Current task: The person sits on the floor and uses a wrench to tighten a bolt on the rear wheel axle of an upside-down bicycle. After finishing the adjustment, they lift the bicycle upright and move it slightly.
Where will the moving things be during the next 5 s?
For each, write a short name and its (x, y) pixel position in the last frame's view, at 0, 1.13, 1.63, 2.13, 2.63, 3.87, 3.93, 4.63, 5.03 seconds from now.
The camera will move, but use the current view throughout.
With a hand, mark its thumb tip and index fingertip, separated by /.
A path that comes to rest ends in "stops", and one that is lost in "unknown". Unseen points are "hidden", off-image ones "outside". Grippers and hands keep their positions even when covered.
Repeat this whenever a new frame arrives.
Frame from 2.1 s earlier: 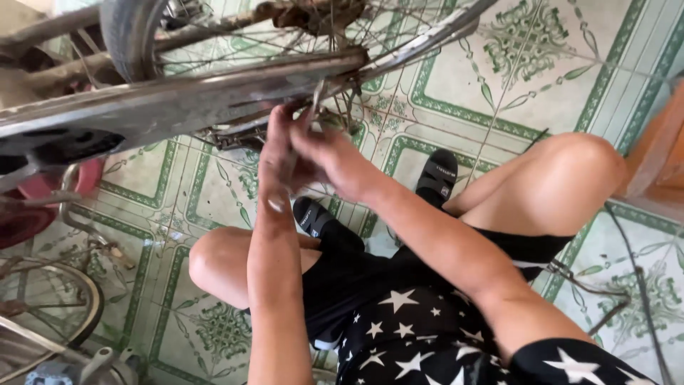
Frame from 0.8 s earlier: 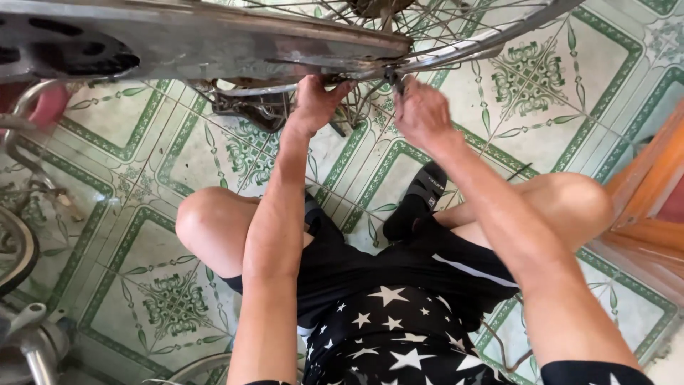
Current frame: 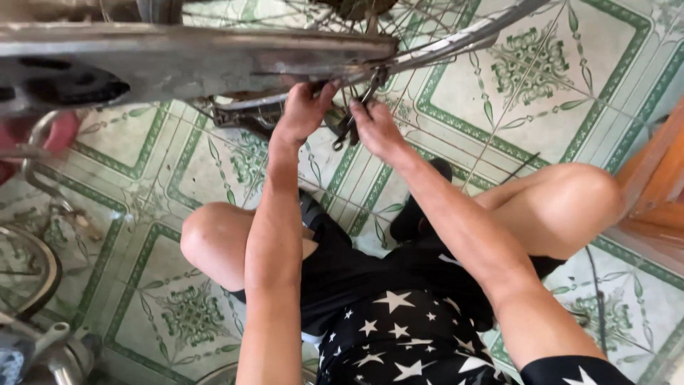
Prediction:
metal combination wrench: (357, 111) (336, 86) (360, 122) (414, 77) (405, 80) (402, 115) (411, 104) (414, 61) (417, 74)
left hand: (333, 85)/(332, 88) (313, 98)/(319, 92) (330, 93)/(334, 86) (331, 85)/(335, 81) (350, 98)/(341, 87) (363, 94)/(329, 74) (361, 94)/(330, 80) (359, 92)/(329, 75) (359, 91)/(327, 71)
right hand: (352, 100)/(352, 116) (357, 71)/(338, 80) (355, 138)/(354, 126) (411, 84)/(416, 72) (402, 83)/(411, 76) (397, 128)/(393, 119) (412, 123)/(410, 109) (414, 72)/(424, 59) (417, 76)/(422, 76)

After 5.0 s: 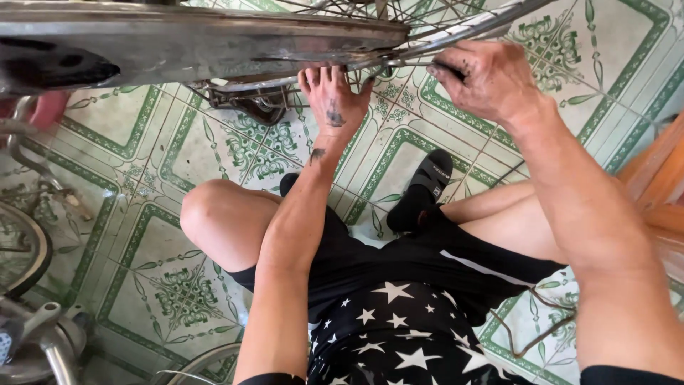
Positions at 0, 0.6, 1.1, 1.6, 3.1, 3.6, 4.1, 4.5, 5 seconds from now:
metal combination wrench: (436, 65) (440, 65) (396, 83) (403, 84) (370, 94) (393, 93) (408, 88) (396, 90) (373, 97)
left hand: (371, 80)/(340, 56) (370, 74)/(343, 64) (369, 74)/(339, 55) (373, 77)/(344, 61) (346, 72)/(348, 57) (370, 108)/(340, 67) (369, 92)/(321, 67) (366, 95)/(331, 68) (337, 95)/(322, 72)
right hand: (436, 68)/(440, 68) (436, 71)/(439, 75) (395, 93)/(389, 100) (402, 93)/(395, 100) (363, 94)/(359, 96) (390, 102)/(397, 106) (401, 92)/(410, 92) (387, 93)/(387, 93) (369, 91)/(364, 107)

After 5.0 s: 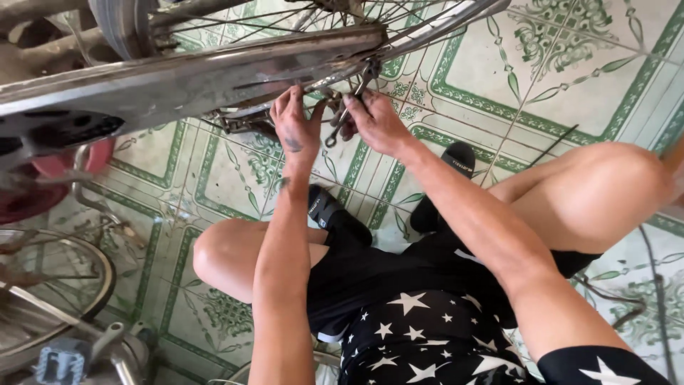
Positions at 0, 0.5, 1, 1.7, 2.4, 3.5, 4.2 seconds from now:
metal combination wrench: (352, 103) (355, 115) (375, 82) (354, 94) (355, 99) (357, 117) (350, 96)
left hand: (323, 105)/(303, 86) (317, 106)/(294, 87) (346, 106)/(308, 82) (310, 88)/(305, 78) (304, 88)/(300, 83) (303, 94)/(299, 83) (304, 94)/(299, 82)
right hand: (345, 98)/(346, 113) (346, 117)/(340, 121) (373, 92)/(379, 90) (347, 91)/(350, 113) (352, 92)/(357, 108) (343, 123)/(343, 135) (348, 94)/(347, 111)

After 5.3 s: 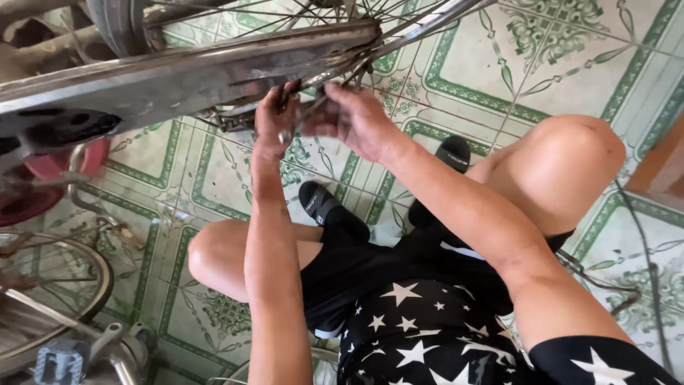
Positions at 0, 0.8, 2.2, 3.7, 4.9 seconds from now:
metal combination wrench: (318, 103) (360, 100) (331, 105) (320, 95) (446, 96)
left hand: (295, 97)/(295, 87) (302, 95)/(297, 86) (300, 95)/(302, 85) (303, 105)/(290, 89) (306, 159)/(304, 137)
right hand: (327, 88)/(313, 102) (352, 99)/(361, 116) (328, 86)/(318, 88) (329, 76)/(314, 79) (440, 100)/(452, 100)

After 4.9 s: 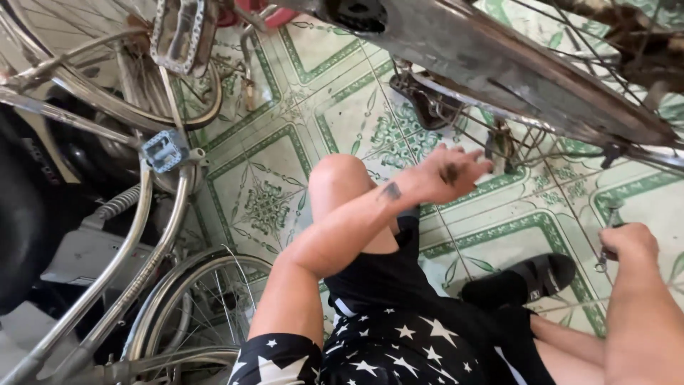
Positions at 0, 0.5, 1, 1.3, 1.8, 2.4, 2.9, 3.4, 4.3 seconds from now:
metal combination wrench: (609, 235) (559, 243) (510, 250) (544, 269) (579, 307) (511, 315) hidden hidden hidden
worn silver step-through bicycle with chain guard: (438, 37) (438, 37) (438, 37) (438, 37) (438, 37) (401, 157) (438, 161) (442, 153) (479, 174)
left hand: (469, 187)/(484, 168) (491, 232)/(512, 220) (493, 262)/(495, 247) (502, 273)/(496, 249) (274, 224)/(293, 227) (105, 184)/(124, 183) (143, 101)/(158, 94) (160, 71)/(162, 66) (255, 74)/(247, 67)

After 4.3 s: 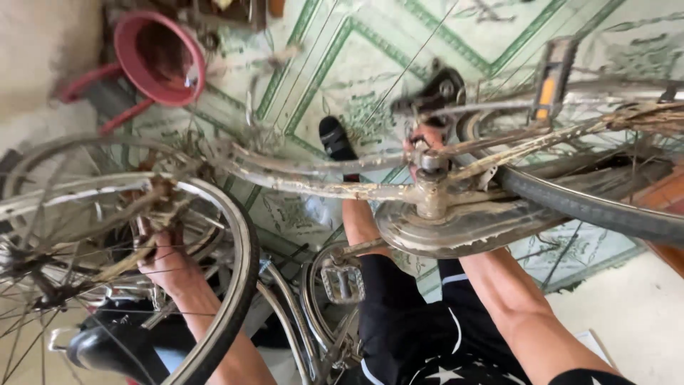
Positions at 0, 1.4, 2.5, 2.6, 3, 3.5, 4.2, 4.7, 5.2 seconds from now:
worn silver step-through bicycle with chain guard: (379, 190) (451, 119) (468, 100) (477, 100) (487, 107) (448, 120) (404, 136) (442, 154) (458, 154)
left hand: (159, 232)/(146, 229) (221, 95)/(198, 89) (265, 105)/(256, 108) (267, 101)/(260, 104) (275, 106)/(271, 104) (265, 139)/(263, 127) (166, 369)/(154, 350) (258, 366)/(245, 349) (263, 310)/(225, 312)
right hand: (409, 144)/(412, 134) (457, 141)/(460, 144) (447, 169)/(450, 171) (443, 169)/(446, 169) (445, 165)/(449, 167) (439, 168)/(442, 171) (426, 152)/(435, 160) (432, 161)/(439, 169) (439, 176)/(440, 177)

